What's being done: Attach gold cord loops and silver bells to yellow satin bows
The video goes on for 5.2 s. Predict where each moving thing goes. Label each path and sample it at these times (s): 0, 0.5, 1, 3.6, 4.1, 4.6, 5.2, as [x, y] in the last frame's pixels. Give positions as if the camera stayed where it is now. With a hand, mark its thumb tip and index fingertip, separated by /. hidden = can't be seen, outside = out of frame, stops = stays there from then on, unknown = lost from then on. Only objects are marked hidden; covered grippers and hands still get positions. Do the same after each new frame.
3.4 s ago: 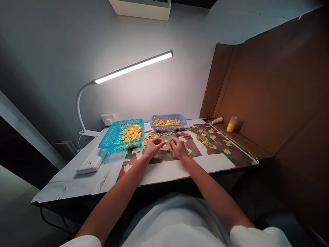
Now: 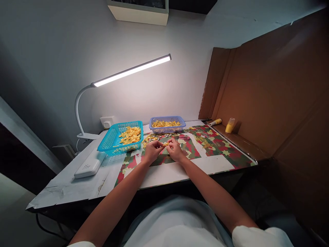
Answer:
yellow satin bow: [165, 144] [165, 145] [165, 143] [172, 155] [170, 155] [169, 160] [169, 160]
left hand: [163, 144]/[163, 141] [165, 145]/[165, 143] [162, 142]/[162, 139] [172, 155]/[172, 151] [173, 157]/[172, 157] [173, 166]/[172, 163] [164, 162]/[164, 160]
right hand: [167, 146]/[168, 152] [167, 145]/[167, 151] [166, 145]/[168, 142] unknown

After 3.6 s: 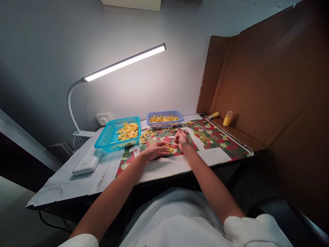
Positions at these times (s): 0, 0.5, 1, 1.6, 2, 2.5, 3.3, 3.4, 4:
gold cord loop: hidden [169, 143] [166, 144] [163, 145] stops
left hand: [170, 149]/[170, 145] [171, 152]/[170, 151] [171, 160]/[171, 157] [162, 156]/[162, 154] [157, 157]/[158, 158] [158, 157]/[159, 159] [153, 136]/[155, 138] [154, 138]/[157, 141] [162, 137]/[160, 136]

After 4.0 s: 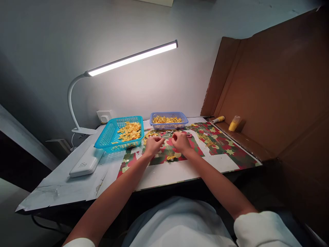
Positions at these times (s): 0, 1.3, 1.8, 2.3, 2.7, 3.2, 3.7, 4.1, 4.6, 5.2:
left hand: [166, 140]/[164, 138] [159, 135]/[158, 133] [162, 137]/[162, 136] [163, 137]/[163, 136] [164, 137]/[164, 136] [165, 137]/[165, 135] [167, 138]/[167, 138] [166, 140]/[166, 139] [166, 141]/[166, 144] [166, 141]/[166, 143]
right hand: [174, 139]/[172, 141] [175, 139]/[173, 143] [167, 136]/[167, 135] [164, 138]/[166, 140] [166, 139]/[168, 141] [167, 141]/[169, 144] [166, 138]/[167, 142] [167, 138]/[166, 138] [167, 142]/[171, 146] [168, 142]/[169, 146]

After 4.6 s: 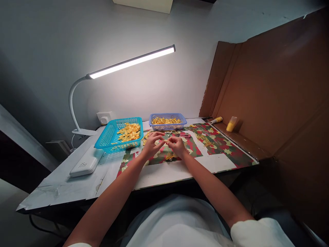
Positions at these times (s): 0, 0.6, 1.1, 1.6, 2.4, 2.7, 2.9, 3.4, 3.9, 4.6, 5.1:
gold cord loop: [167, 147] [167, 147] [167, 147] [166, 147] [166, 147] [166, 147] [166, 147] [167, 147] [173, 151] [170, 154] [170, 154]
left hand: [165, 141]/[165, 144] [165, 141]/[165, 143] [165, 141]/[166, 145] [166, 141]/[166, 145] [164, 141]/[164, 144] [164, 141]/[164, 145] [164, 141]/[164, 145] [166, 142]/[164, 146] [168, 157]/[164, 159] [171, 154]/[168, 156] [172, 155]/[168, 154]
right hand: [166, 142]/[169, 146] [167, 142]/[168, 146] [167, 142]/[167, 146] [166, 142]/[167, 146] [166, 143]/[169, 147] [165, 142]/[169, 147] [164, 141]/[167, 146] [166, 142]/[168, 145] [176, 152]/[177, 155] [171, 154]/[175, 158] [170, 154]/[171, 157]

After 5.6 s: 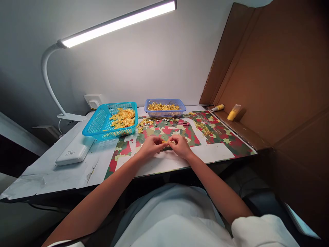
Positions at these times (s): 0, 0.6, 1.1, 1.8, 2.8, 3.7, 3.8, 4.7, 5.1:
yellow satin bow: [166, 143] [165, 143] [164, 140] [167, 137] [170, 141] [169, 139] stops
gold cord loop: [167, 143] hidden hidden [171, 139] [169, 140] [172, 141] stops
small silver bell: hidden hidden hidden [168, 139] [170, 146] [167, 143] stops
right hand: [168, 142]/[169, 145] [164, 145]/[163, 147] [165, 138]/[164, 141] [177, 136]/[175, 140] [166, 133]/[168, 135] [174, 145]/[172, 140] [174, 145]/[171, 144] [176, 143]/[175, 142] [176, 141]/[177, 142]

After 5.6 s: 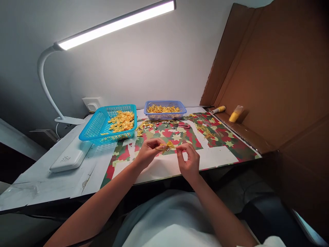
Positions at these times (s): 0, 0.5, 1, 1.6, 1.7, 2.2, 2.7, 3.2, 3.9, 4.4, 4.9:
gold cord loop: [174, 148] [174, 150] [164, 152] [163, 153] [163, 152] [165, 146] [165, 146] [165, 146] [164, 145] [160, 144] [160, 143]

